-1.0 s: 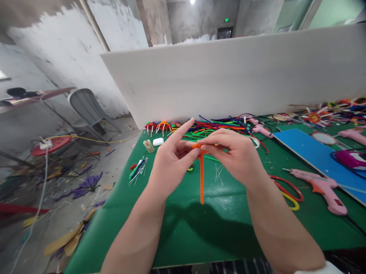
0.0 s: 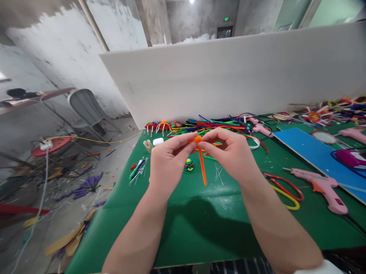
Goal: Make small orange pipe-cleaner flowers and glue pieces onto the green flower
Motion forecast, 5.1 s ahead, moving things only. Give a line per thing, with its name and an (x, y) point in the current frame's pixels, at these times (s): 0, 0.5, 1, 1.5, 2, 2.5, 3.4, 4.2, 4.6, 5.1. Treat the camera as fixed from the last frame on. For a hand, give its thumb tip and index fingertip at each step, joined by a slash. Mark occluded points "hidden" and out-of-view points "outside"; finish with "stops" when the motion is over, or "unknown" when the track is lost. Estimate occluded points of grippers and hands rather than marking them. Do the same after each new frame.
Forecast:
orange pipe-cleaner flower: (198, 142) (198, 140) (199, 134) (201, 138) (199, 142) (200, 140) (200, 142) (197, 139) (197, 141) (197, 149)
left hand: (197, 143)/(197, 134) (197, 143)/(192, 137) (196, 145)/(196, 130) (193, 143)/(197, 134) (193, 142)/(196, 141) (196, 142)/(196, 143) (199, 144)/(198, 145) (196, 143)/(196, 143) (200, 144)/(200, 144) (198, 152)/(197, 153)
right hand: (201, 143)/(200, 143) (202, 142)/(200, 143) (204, 135)/(205, 135) (205, 136)/(203, 135) (203, 140)/(201, 139) (203, 139)/(201, 138) (203, 141)/(202, 148) (203, 140)/(197, 138) (203, 139)/(200, 140) (202, 151)/(201, 148)

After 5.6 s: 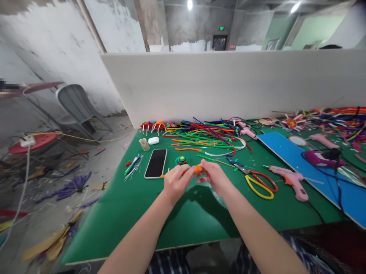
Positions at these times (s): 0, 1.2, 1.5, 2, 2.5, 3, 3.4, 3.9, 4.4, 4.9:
orange pipe-cleaner flower: (198, 170) (208, 176) (204, 172) (205, 175) (206, 180) stops
left hand: (191, 172)/(196, 168) (207, 178)/(206, 181) (204, 173)/(205, 177) (208, 181)/(207, 182) (209, 182)/(208, 184) (209, 179)/(207, 181) (206, 178)/(204, 176) (206, 176)/(203, 177) (208, 180)/(206, 175) (209, 181)/(205, 176)
right hand: (200, 159)/(195, 168) (209, 177)/(204, 169) (211, 170)/(208, 171) (208, 177)/(204, 172) (208, 177)/(205, 178) stops

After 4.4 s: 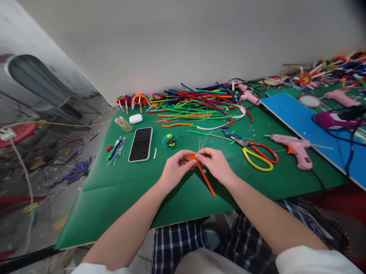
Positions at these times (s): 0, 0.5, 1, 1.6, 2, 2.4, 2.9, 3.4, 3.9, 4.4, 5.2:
right hand: (196, 155)/(194, 158) (197, 155)/(195, 157) (196, 155)/(194, 157) (196, 156)/(194, 158) (194, 158)/(193, 160) (193, 162)/(194, 165) (197, 154)/(195, 156) stops

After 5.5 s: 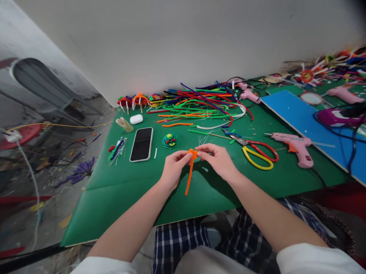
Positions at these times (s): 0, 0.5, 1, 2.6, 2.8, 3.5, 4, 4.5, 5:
orange pipe-cleaner flower: (193, 155) (193, 157) (192, 155) (220, 184) (226, 187) (203, 179) (207, 179) (206, 180) (203, 184)
scissors with red and yellow handles: (251, 149) (251, 149) (251, 149) (251, 149) (251, 149) (252, 150) (264, 149) (247, 167) (228, 174)
left hand: (192, 155)/(193, 153) (194, 156)/(194, 158) (193, 155)/(193, 154) (224, 192)/(210, 178) (228, 191)/(215, 173) (207, 184)/(196, 173) (210, 184)/(198, 177) (208, 185)/(195, 186) (203, 190)/(193, 192)
right hand: (198, 153)/(195, 151) (197, 156)/(192, 155) (196, 156)/(193, 156) (308, 221)/(279, 202) (236, 180)/(223, 161) (260, 156)/(262, 154) (288, 138)/(253, 152) (243, 185)/(239, 161) (232, 195)/(230, 170)

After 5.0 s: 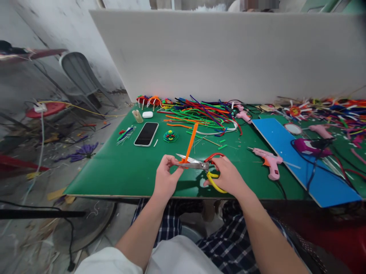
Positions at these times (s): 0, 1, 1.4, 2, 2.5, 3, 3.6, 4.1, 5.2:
orange pipe-cleaner flower: (184, 162) (184, 165) (184, 165) (182, 163) (185, 162) (196, 177) (190, 180) (189, 180) hidden
scissors with red and yellow handles: (207, 167) (207, 170) (205, 171) (201, 170) (219, 160) (229, 153) (204, 162) (199, 159) (192, 161)
left hand: (183, 166)/(176, 165) (185, 168)/(176, 166) (185, 165)/(173, 161) (183, 163)/(172, 159) (186, 164)/(185, 159) (194, 179)/(199, 174) (185, 181)/(192, 181) (188, 182)/(193, 181) (189, 183)/(193, 180)
right hand: (205, 180)/(209, 163) (212, 174)/(212, 167) (209, 175)/(211, 172) (202, 172)/(206, 171) (211, 159)/(217, 165) (219, 152)/(219, 156) (198, 158)/(197, 172) (193, 157)/(195, 167) (187, 161)/(189, 167)

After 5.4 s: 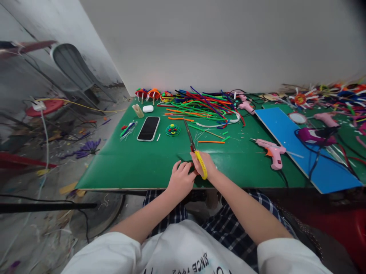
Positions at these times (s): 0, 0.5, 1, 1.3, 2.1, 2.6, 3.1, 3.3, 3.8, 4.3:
orange pipe-cleaner flower: hidden (198, 171) (199, 170) (201, 164) (190, 154) (171, 142) (166, 125) (162, 116) (167, 125) (167, 125)
scissors with red and yellow handles: (196, 154) (230, 138) (238, 148) stops
left hand: (194, 175)/(198, 172) (191, 175)/(197, 172) (199, 172)/(198, 168) (201, 165)/(199, 164) (188, 156)/(190, 155) (170, 142)/(173, 141) (162, 127)/(167, 124) (161, 120)/(163, 118) (166, 124)/(167, 125) (164, 125)/(167, 125)
right hand: (191, 153)/(192, 160) (222, 136)/(221, 145) (239, 148)/(245, 149) (223, 150)/(221, 151) (193, 155)/(190, 156) (175, 142)/(172, 142) (167, 124)/(166, 128) (178, 118)/(176, 121) (181, 120)/(178, 123) (178, 123)/(177, 126)

